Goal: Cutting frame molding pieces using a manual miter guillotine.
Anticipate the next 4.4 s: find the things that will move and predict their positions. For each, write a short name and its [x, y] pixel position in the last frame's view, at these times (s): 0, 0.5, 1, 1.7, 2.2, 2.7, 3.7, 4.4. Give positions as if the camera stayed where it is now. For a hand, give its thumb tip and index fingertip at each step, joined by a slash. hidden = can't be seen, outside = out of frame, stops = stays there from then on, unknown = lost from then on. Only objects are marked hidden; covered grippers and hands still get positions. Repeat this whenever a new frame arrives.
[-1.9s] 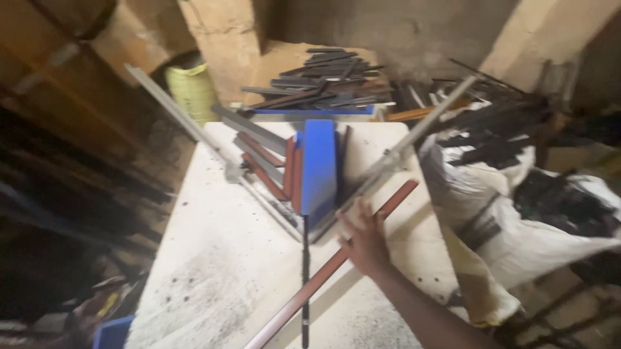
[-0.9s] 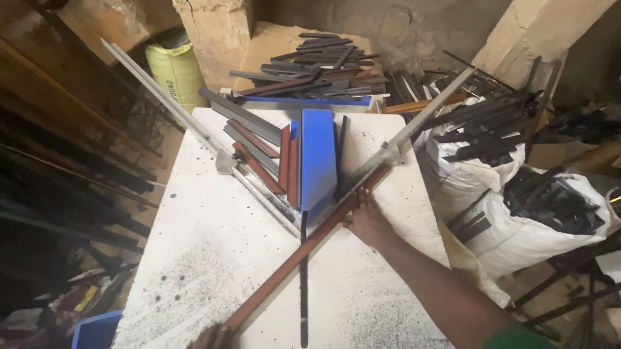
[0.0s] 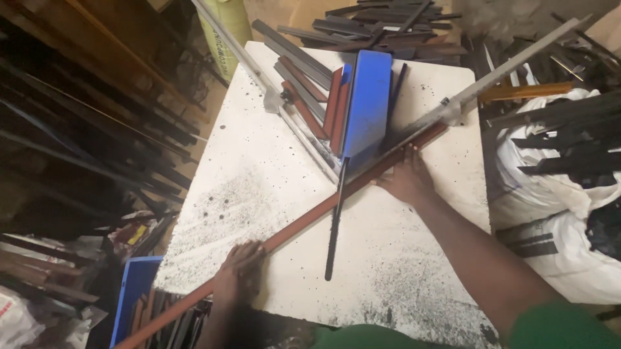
long red-brown molding strip: [286, 234] [243, 265] [283, 268] [311, 229] [288, 230] [274, 239] [312, 229] [284, 231]
short red-brown molding piece: hidden [407, 211] [448, 255] stops
left hand: [255, 266]/[264, 248] [254, 268]/[265, 250] [282, 280]/[291, 261] [248, 282]/[254, 266] [256, 264]/[263, 244] [257, 252]/[263, 249] [261, 291]/[260, 269] [244, 275]/[249, 251]
right hand: [372, 183]/[399, 159] [389, 231]/[404, 197] [343, 257]/[341, 230] [381, 189]/[394, 172] [367, 183]/[400, 155] [374, 185]/[392, 164] [386, 191]/[396, 175] [374, 179]/[405, 155]

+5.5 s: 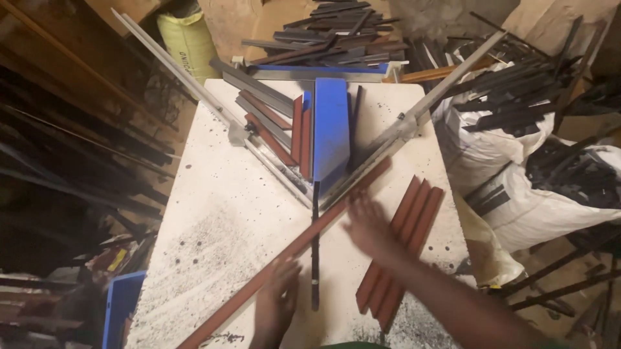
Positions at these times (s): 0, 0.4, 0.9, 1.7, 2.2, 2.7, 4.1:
long red-brown molding strip: [286, 255] [283, 246] [266, 253] [231, 306] [286, 246] [260, 257] [299, 243]
left hand: [293, 285]/[296, 265] [232, 317]/[232, 292] [230, 303]/[236, 281] [259, 293]/[267, 278] [245, 305]/[249, 281] [230, 304]/[236, 279] [282, 286]/[280, 266]
right hand: [341, 224]/[351, 195] [350, 197]/[368, 167] [342, 196]/[369, 162] [362, 251]/[375, 223] [356, 194]/[367, 168] [345, 191]/[369, 156] [356, 203]/[368, 177]

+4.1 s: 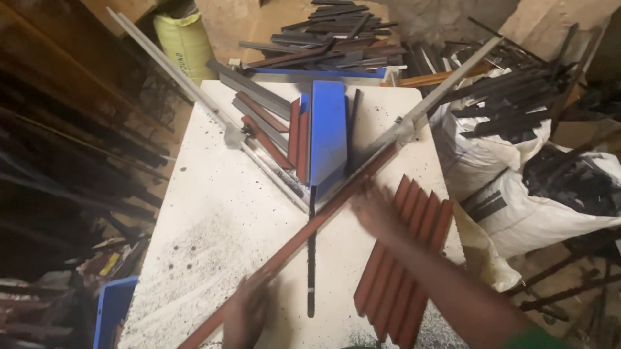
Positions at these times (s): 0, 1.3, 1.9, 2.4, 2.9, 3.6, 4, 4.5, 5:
long red-brown molding strip: [289, 249] [215, 303] [285, 258] [286, 243] [287, 231] [287, 262] [347, 194] [348, 182] [359, 173]
short red-brown molding piece: hidden [369, 211] [385, 236] stops
left hand: [271, 293]/[269, 272] [234, 300]/[245, 280] [286, 263]/[286, 252] [241, 315]/[243, 281] [237, 310]/[242, 272] [280, 274]/[285, 263] [268, 293]/[269, 285] [225, 293]/[223, 285] [216, 277]/[215, 271]
right hand: [348, 209]/[361, 183] [354, 231]/[367, 199] [334, 236]/[348, 205] [346, 202]/[366, 169] [339, 195]/[365, 161] [340, 260]/[350, 227] [345, 217]/[355, 193] [337, 205]/[358, 177] [338, 199]/[359, 178]

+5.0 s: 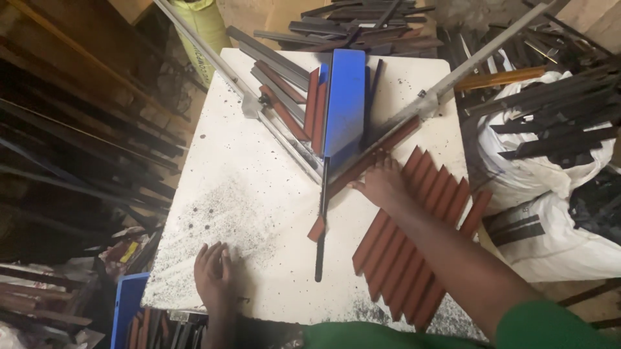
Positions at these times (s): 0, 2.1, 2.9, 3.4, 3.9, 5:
long red-brown molding strip: [373, 158] [277, 163] [254, 176] [198, 238] stops
short red-brown molding piece: [397, 216] [397, 216] [397, 216] [397, 216] [397, 216] [407, 240]
short red-brown molding piece: [387, 210] [387, 210] [383, 217] [292, 200] [294, 177] [232, 218]
left hand: [225, 254]/[225, 247] [300, 183]/[278, 143] [289, 186]/[270, 155] [291, 226]/[276, 213] [300, 180]/[293, 161] [289, 224]/[272, 197]
right hand: [350, 185]/[372, 164] [462, 249]/[461, 228] [415, 164]/[401, 160] [357, 219]/[357, 210] [471, 256]/[469, 251] [432, 184]/[426, 180]

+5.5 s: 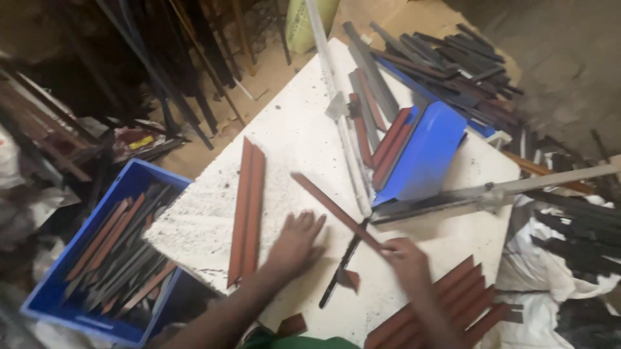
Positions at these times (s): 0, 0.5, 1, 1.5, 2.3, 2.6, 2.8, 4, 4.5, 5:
short red-brown molding piece: [437, 307] [437, 307] [437, 307] [437, 307] [437, 307] [437, 307] [437, 307] [427, 324] [339, 212] [348, 184]
short red-brown molding piece: [422, 302] [422, 302] [422, 302] [404, 311] [345, 213] [347, 188] [349, 182] [249, 209] [241, 211] [241, 211]
short red-brown molding piece: [340, 215] [349, 191] [354, 164] [320, 182] [242, 212] stops
left hand: [324, 244]/[320, 217] [345, 191]/[346, 172] [354, 198]/[349, 151] [329, 200]/[330, 168] [344, 223]/[339, 197] [338, 193]/[347, 166] [348, 203]/[350, 162] [278, 239]/[276, 217] [340, 233]/[334, 205] [345, 210]/[347, 169]
right hand: [388, 257]/[392, 250] [455, 348]/[455, 341] [489, 342]/[490, 334] [455, 275]/[446, 260] [398, 279]/[397, 267] unknown

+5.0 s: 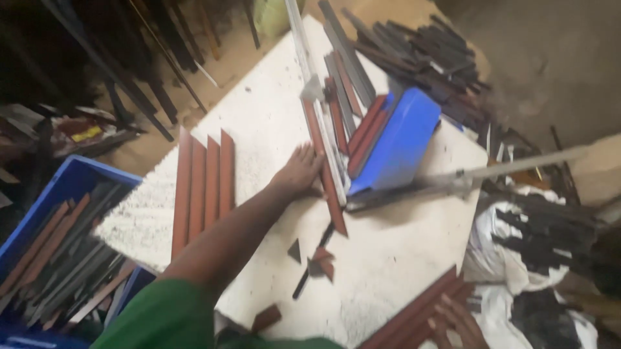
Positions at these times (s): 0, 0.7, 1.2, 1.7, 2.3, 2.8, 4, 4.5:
short red-brown molding piece: [437, 323] [437, 323] [437, 323] [437, 323] [437, 323] [437, 323] [437, 323] outside
short red-brown molding piece: [422, 318] [422, 318] [422, 318] [422, 318] [422, 318] [413, 338] [323, 175] [317, 163]
short red-brown molding piece: [408, 308] [396, 319] [381, 239] [318, 190] [322, 162] [295, 172] [239, 182] [239, 182]
short red-brown molding piece: [325, 170] [309, 169] [216, 211] [226, 202] stops
left hand: [322, 196]/[324, 154] [318, 199]/[313, 155] [253, 245]/[249, 213] [319, 196]/[317, 172] [324, 190]/[321, 142] [304, 189]/[303, 162] [318, 195]/[319, 149] [317, 186]/[316, 141]
right hand: [436, 336]/[440, 326] [437, 295]/[430, 275] [411, 263]/[414, 255] [419, 295]/[419, 284] [471, 345]/[473, 331] [440, 308]/[431, 292] outside [449, 319]/[447, 299]

